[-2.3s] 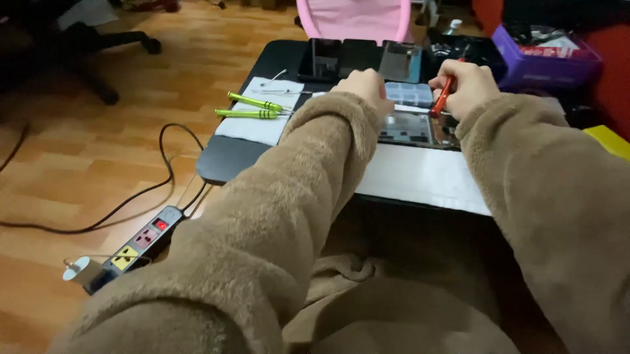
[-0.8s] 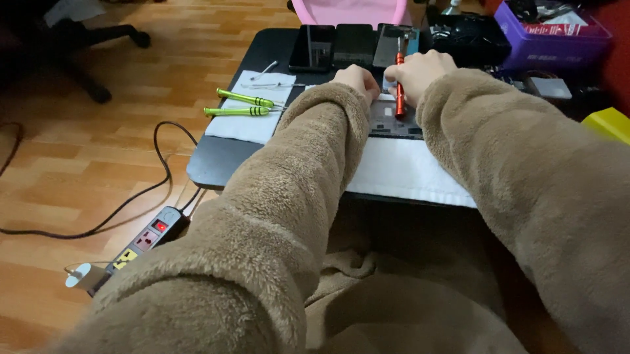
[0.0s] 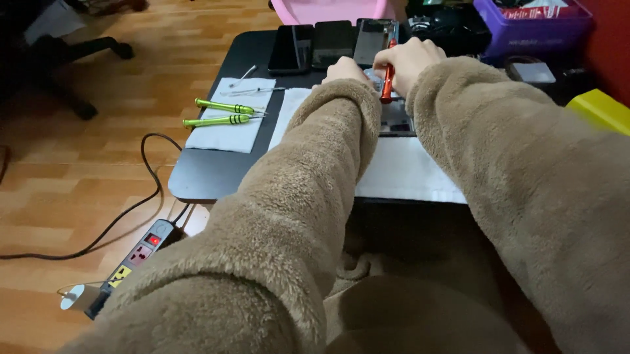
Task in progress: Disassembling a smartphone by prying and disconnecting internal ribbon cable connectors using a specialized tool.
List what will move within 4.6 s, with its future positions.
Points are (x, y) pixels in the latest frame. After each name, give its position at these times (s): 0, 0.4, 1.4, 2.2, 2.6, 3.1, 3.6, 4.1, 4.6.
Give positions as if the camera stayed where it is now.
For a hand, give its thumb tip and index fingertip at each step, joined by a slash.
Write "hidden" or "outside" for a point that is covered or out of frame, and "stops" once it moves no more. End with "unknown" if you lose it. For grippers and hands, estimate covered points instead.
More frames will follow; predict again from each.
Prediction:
red precision screwdriver: (389, 74) (391, 78) (465, 117) (452, 122) (449, 125) (441, 126) (441, 124) (468, 105) (494, 75)
phone motherboard: (431, 117) (431, 117) (431, 117) (429, 114) (429, 114) (428, 112) (429, 109) (448, 99) (466, 56)
left hand: (369, 90)/(364, 88) (365, 81)/(371, 82) (387, 106)/(374, 87) (385, 106)/(374, 86) (385, 107)/(374, 87) (386, 107)/(374, 86) (386, 106)/(374, 89) (386, 108)/(373, 87) (395, 114)/(374, 88)
right hand: (379, 69)/(377, 76) (397, 80)/(382, 82) (433, 139)/(463, 123) (421, 133)/(433, 121) (424, 137)/(427, 114) (423, 137)/(429, 118) (429, 137)/(428, 114) (444, 115)/(443, 102) (465, 71)/(469, 61)

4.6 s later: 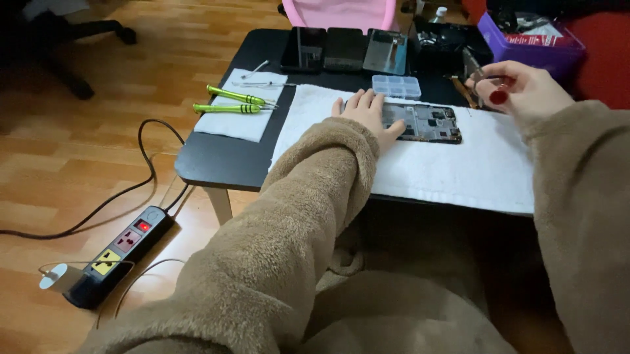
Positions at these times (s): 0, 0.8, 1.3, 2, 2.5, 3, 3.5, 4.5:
red precision screwdriver: (498, 90) (466, 89) (450, 95) (446, 95) (446, 91) (447, 92) (443, 94) (398, 85)
phone motherboard: (474, 71) (443, 76) (435, 79) (430, 87) (430, 87) (429, 86) (428, 86) (442, 88)
left hand: (402, 120)/(383, 94) (397, 120)/(389, 96) (399, 119)/(389, 94) (397, 117)/(390, 87) (395, 115)/(393, 92) (398, 115)/(399, 94) (351, 70)/(366, 63) (311, 55)/(341, 58)
right hand: (473, 84)/(476, 76) (453, 93)/(449, 83) (445, 99)/(439, 87) (436, 98)/(433, 91) (436, 92)/(436, 87) (431, 97)/(432, 87) (438, 100)/(430, 88) (378, 82)/(374, 89)

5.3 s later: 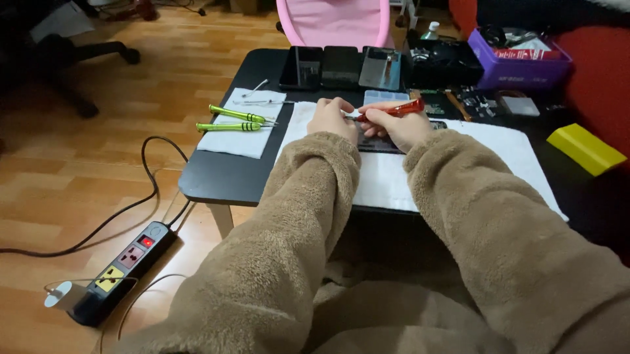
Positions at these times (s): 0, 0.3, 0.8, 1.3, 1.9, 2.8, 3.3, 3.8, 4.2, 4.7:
red precision screwdriver: (389, 112) (390, 114) (388, 112) (395, 107) (383, 115) (389, 112) (397, 111) (372, 118) (370, 120) (383, 107)
small green circuit board: (351, 126) (351, 126) (351, 126) (351, 126) (350, 120) (361, 108) (368, 114) (345, 101) (343, 99) (349, 96)
left hand: (348, 123)/(352, 116) (348, 122)/(353, 116) (348, 119)/(357, 113) (345, 119)/(350, 104) (337, 106)/(340, 91) (358, 110)/(367, 98) (364, 96)/(363, 101) (328, 86)/(330, 93) (328, 87)/(328, 93) (334, 91)/(335, 98)
right hand: (366, 111)/(360, 108) (367, 112)/(360, 108) (368, 110)/(359, 105) (380, 96)/(368, 96) (362, 117)/(360, 105) (364, 110)/(366, 111) (375, 103)/(374, 108) (356, 127)/(359, 120) (353, 126)/(357, 119) (368, 112)/(374, 106)

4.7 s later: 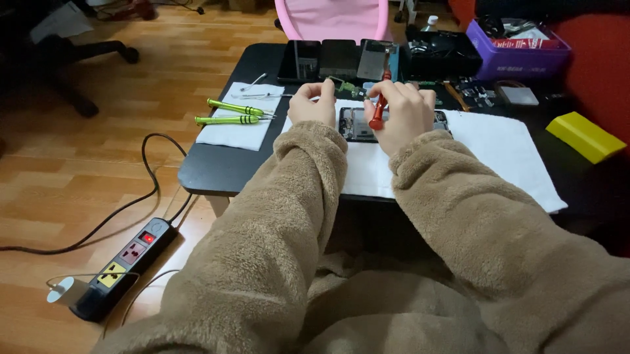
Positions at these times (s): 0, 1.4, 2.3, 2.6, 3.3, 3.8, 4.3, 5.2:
red precision screwdriver: (382, 98) (391, 93) (488, 87) (492, 91) (449, 98) (429, 95) (424, 85) (428, 74)
small green circuit board: (348, 88) (367, 87) hidden hidden hidden hidden hidden (395, 92)
clear plastic compartment box: (379, 90) (379, 90) (379, 90) (379, 90) (376, 95) (368, 94) (365, 91) (365, 91)
left hand: (332, 83)/(333, 90) (342, 76)/(341, 85) (400, 105)/(388, 98) (403, 101)/(383, 105) (397, 97)/(374, 103) (382, 94)/(367, 102) (379, 96)/(365, 102) (384, 126)/(374, 111)
right hand: (367, 104)/(372, 97) (375, 89)/(381, 91) (487, 73)/(483, 83) (486, 83)/(485, 88) (440, 100)/(442, 98) (414, 103)/(427, 98) (412, 100)/(425, 92) (416, 91)/(425, 83)

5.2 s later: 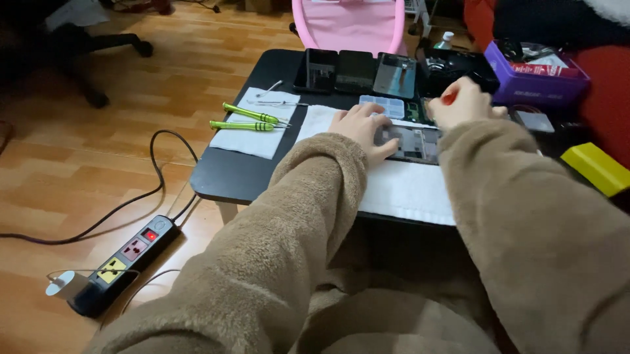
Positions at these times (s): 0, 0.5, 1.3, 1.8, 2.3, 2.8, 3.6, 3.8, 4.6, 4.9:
red precision screwdriver: (450, 96) (582, 156) (565, 154) (565, 165) stops
left hand: (398, 142)/(389, 126) (410, 164)/(396, 125) (413, 166)/(397, 126) (413, 163)/(398, 121) (405, 167)/(397, 127) (391, 168)/(394, 125) (393, 165)/(394, 105) (373, 119)/(372, 87) (257, 97)/(261, 98) (275, 107)/(276, 104)
right hand: (433, 110)/(442, 102) (568, 156)/(551, 146) (564, 173)/(549, 167) (503, 174)/(515, 153) (510, 168)/(512, 146) (578, 176)/(513, 164) (383, 136)/(388, 113) (383, 135)/(389, 112) (385, 136)/(390, 114) (380, 134)/(388, 116)

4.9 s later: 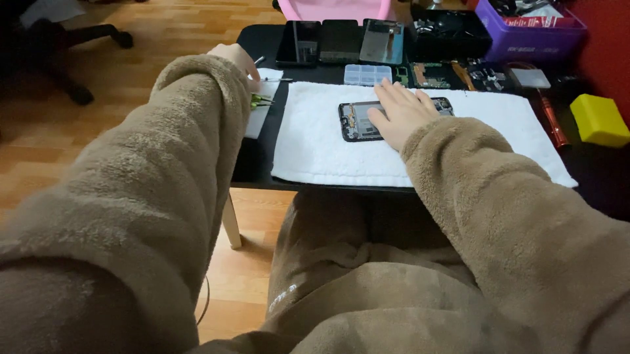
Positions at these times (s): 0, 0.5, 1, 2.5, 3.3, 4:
bent white cotton swab: (257, 62) (260, 60) (256, 63) (400, 101) (375, 92) (366, 103)
left hand: (257, 87)/(258, 84) (261, 87)/(263, 87) (251, 51)/(248, 51) (324, 105)/(336, 95) (337, 103)/(346, 99) (329, 105)/(346, 99)
right hand: (367, 106)/(375, 87) (372, 107)/(375, 86) (371, 108)/(376, 87) (387, 106)/(385, 100) (371, 91)/(361, 86) (362, 104)/(355, 98)

